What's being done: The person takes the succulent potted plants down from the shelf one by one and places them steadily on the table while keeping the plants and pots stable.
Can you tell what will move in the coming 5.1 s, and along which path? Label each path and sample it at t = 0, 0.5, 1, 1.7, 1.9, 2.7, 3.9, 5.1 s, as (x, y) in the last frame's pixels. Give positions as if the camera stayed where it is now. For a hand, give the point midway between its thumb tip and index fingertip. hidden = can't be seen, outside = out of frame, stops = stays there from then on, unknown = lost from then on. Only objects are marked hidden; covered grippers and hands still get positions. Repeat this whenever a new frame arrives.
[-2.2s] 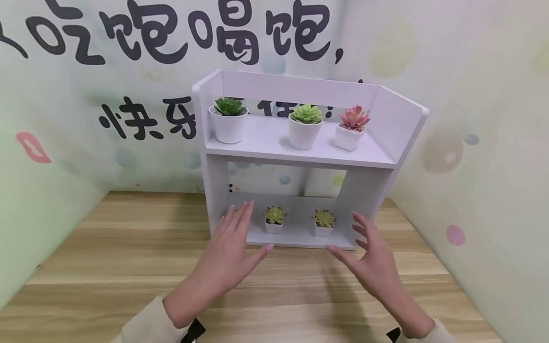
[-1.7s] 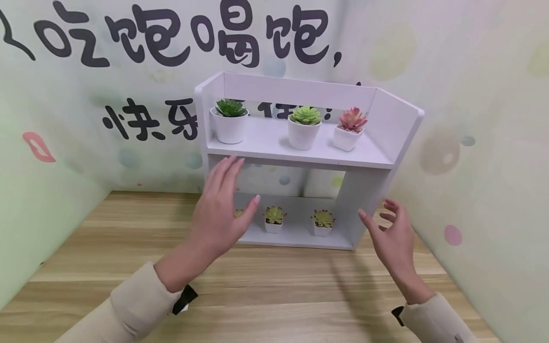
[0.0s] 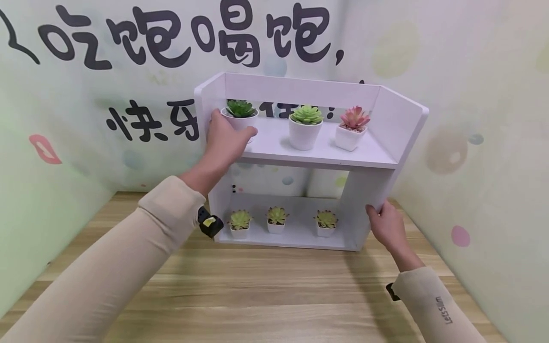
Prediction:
dark green succulent in round white pot: (240, 120) (242, 120) (253, 123) (239, 154) (233, 170) (226, 214) (216, 249) (220, 250)
left hand: (237, 119) (240, 117) (254, 124) (243, 154) (236, 171) (224, 215) (216, 250) (210, 230)

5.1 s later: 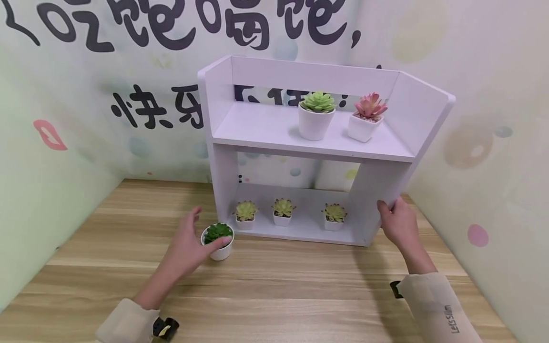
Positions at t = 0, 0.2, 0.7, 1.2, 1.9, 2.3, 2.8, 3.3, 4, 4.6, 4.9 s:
light green succulent in round white pot: (316, 116) (316, 116) (316, 116) (316, 116) (316, 114) (316, 113) (318, 114) (313, 122) (301, 167) (281, 210) (279, 235)
left hand: (214, 221) (217, 205) (262, 180) (298, 138) (311, 111) (312, 111) (317, 117) (313, 125) (302, 171) (282, 212) (279, 234)

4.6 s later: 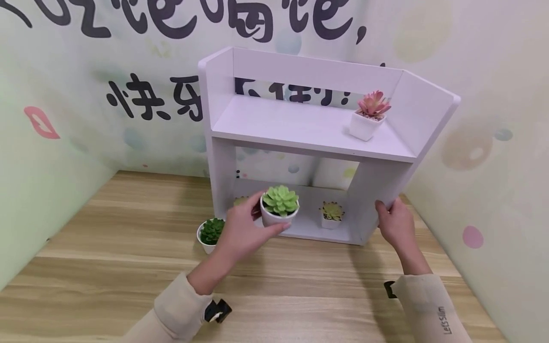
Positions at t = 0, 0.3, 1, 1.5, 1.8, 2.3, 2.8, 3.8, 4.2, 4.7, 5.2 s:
light green succulent in round white pot: (280, 207) (276, 232) (267, 236) stops
left hand: (280, 209) (277, 231) (265, 236) (265, 236) (264, 235) (268, 220) (289, 181) (352, 120) (360, 117) (368, 121) (365, 127)

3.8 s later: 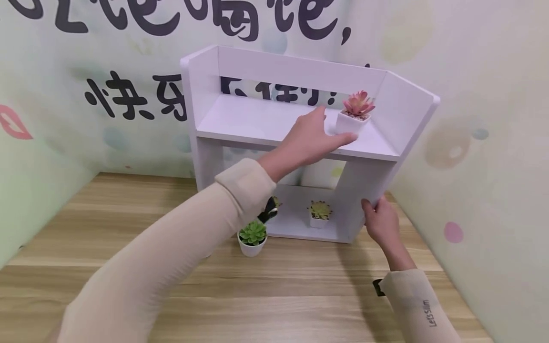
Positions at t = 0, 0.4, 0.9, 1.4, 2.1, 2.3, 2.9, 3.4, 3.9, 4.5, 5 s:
pink succulent in square white pot: (353, 115) (354, 114) (357, 112) (354, 114) (350, 127) (345, 152) (311, 183) (303, 197) (305, 213) (308, 231) (303, 238)
left hand: (338, 120) (345, 117) (354, 120) (350, 127) (347, 138) (342, 161) (309, 187) (303, 200) (303, 216) (306, 235) (300, 242)

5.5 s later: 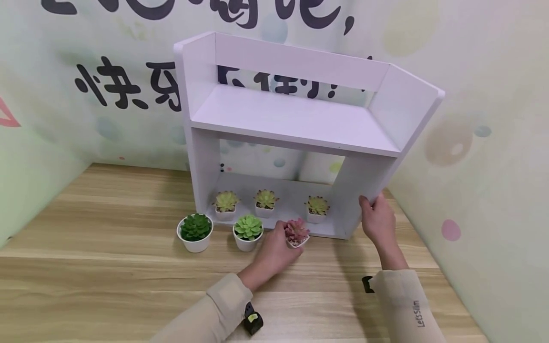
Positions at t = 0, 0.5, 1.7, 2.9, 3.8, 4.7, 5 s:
left hand: (294, 239) (292, 238) (296, 225) (231, 207) (227, 207) (230, 205) (227, 211)

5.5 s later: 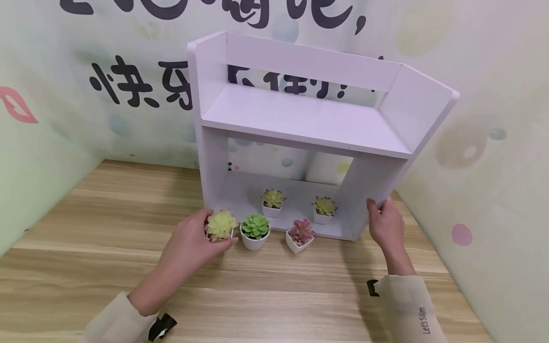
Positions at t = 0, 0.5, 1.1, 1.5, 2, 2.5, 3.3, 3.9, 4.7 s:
small yellow-green succulent in square white pot: (220, 228) (222, 241) (217, 253) (215, 254) (216, 254) (217, 260) stops
left hand: (225, 227) (225, 239) (220, 251) (217, 252) (217, 251) (219, 248) (251, 220) (267, 198) (274, 204)

